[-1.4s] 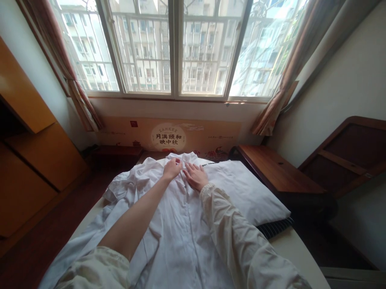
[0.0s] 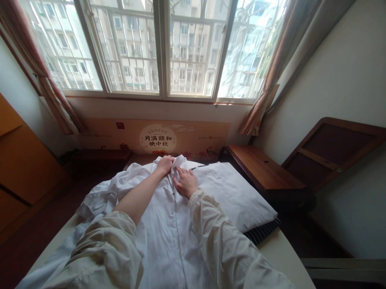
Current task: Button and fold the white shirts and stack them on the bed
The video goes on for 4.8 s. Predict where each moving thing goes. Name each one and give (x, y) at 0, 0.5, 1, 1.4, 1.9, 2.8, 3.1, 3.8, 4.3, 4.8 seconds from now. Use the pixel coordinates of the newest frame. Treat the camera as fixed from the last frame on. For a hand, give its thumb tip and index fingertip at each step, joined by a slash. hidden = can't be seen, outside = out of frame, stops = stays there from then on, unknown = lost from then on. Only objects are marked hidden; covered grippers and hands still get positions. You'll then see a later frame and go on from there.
left hand: (174, 165)/(176, 165) (174, 164)/(175, 165) (174, 161)/(174, 163) (174, 162)/(175, 162) (174, 158)/(172, 158) (170, 155)/(170, 157) (171, 153)/(170, 154) (172, 161)/(172, 162) (170, 159)/(172, 160) (177, 167)/(179, 164)
right hand: (174, 178)/(175, 168) (174, 179)/(177, 164) (175, 179)/(173, 167) (176, 179)/(172, 169) (176, 180)/(172, 172) (175, 180)/(173, 169) (173, 175)/(173, 165) (166, 177)/(170, 166) (165, 178)/(172, 168) (179, 170)/(182, 164)

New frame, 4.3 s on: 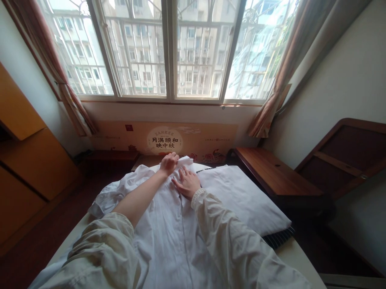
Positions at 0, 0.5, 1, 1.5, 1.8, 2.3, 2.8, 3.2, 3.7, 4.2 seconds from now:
white button-up shirt: (178, 215) (178, 215) (177, 217) (177, 217) (176, 218) (179, 227) (179, 240) (178, 250) (176, 247) (175, 247)
left hand: (176, 161)/(178, 162) (184, 169)/(185, 166) (182, 176)/(185, 173) (164, 164)/(160, 165) (162, 162)/(160, 162) (179, 195)/(179, 181) (186, 197)/(178, 181) (189, 212)/(184, 204) outside outside
right hand: (172, 180)/(178, 170) (185, 172)/(188, 166) (185, 171)/(184, 164) (183, 173)/(181, 166) (183, 176)/(182, 168) (179, 214)/(182, 193) (185, 265)/(182, 232) (208, 269)/(208, 269) (202, 225)/(198, 221) (201, 225)/(192, 209)

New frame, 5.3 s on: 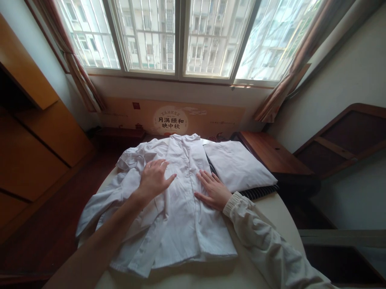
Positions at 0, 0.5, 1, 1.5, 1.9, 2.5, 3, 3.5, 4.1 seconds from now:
white button-up shirt: (186, 191) (185, 191) (181, 187) (185, 183) (189, 184) (190, 186) (190, 186) (190, 185) (189, 189)
left hand: (174, 175)/(171, 166) (159, 173)/(164, 170) (160, 171)/(161, 170) (166, 174)/(169, 174) (179, 181)/(181, 181) (195, 180)/(191, 178) (193, 179)/(191, 181) (191, 179)/(190, 180) (195, 187)/(189, 184)
right hand: (194, 194)/(195, 175) (178, 173)/(176, 165) (168, 161)/(173, 155) (181, 158)/(179, 155) (202, 188)/(196, 180) (202, 189)/(198, 175) (202, 189)/(201, 175) (203, 215)/(202, 188) (213, 246)/(201, 200)

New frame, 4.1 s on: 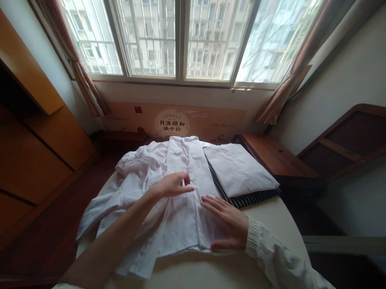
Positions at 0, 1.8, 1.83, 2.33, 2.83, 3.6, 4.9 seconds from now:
white button-up shirt: (188, 193) (191, 172) (191, 171) (189, 168) (191, 165) (191, 170) (189, 163)
left hand: (194, 191)/(188, 188) (173, 153)/(173, 161) (173, 153)/(173, 161) (175, 160)/(173, 153) (178, 171)/(170, 171) (178, 170)/(173, 172) (172, 172)/(167, 171)
right hand: (213, 252)/(200, 205) (210, 158)/(208, 162) (208, 156)/(207, 160) (204, 165)/(204, 157) (203, 169)/(207, 167) (207, 170)/(209, 172) (211, 167)/(213, 169)

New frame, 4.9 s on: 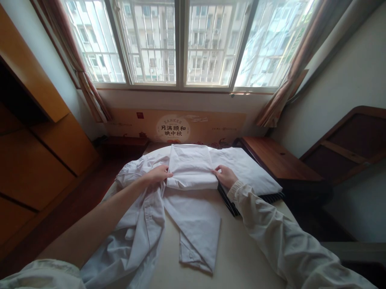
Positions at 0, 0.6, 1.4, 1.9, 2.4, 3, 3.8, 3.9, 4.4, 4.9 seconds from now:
white button-up shirt: (191, 167) (191, 168) (190, 160) (185, 153) (189, 173) (189, 172) (187, 171) (187, 172) (188, 174) (190, 177)
left hand: (175, 177)/(170, 175) (188, 190)/(188, 170) (172, 171)/(170, 174) (166, 123)/(167, 130) (182, 161)/(178, 164) (185, 173)/(184, 163) (182, 161)/(176, 156) (182, 161)/(175, 156) (189, 172)/(186, 161) (190, 181)/(186, 169)
right hand: (213, 170)/(215, 173) (193, 189)/(195, 171) (208, 170)/(206, 168) (209, 121)/(208, 130) (197, 160)/(202, 156) (190, 175)/(192, 163) (188, 161)/(195, 154) (189, 161)/(197, 154) (191, 172)/(195, 162) (193, 183)/(197, 169)

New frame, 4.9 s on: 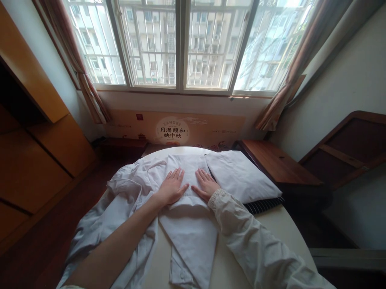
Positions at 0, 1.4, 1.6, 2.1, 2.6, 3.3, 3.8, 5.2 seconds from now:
left hand: (188, 184)/(184, 172) (185, 180)/(180, 170) (185, 180)/(181, 170) (172, 169)/(168, 166) (174, 172)/(171, 175) (176, 174)/(172, 179) (177, 175)/(170, 179) (185, 166)/(184, 159)
right hand: (191, 186)/(195, 172) (190, 186)/(196, 172) (190, 187)/(196, 172) (205, 175)/(207, 168) (205, 175)/(207, 180) (205, 173)/(210, 176) (207, 176)/(210, 178) (190, 164)/(190, 156)

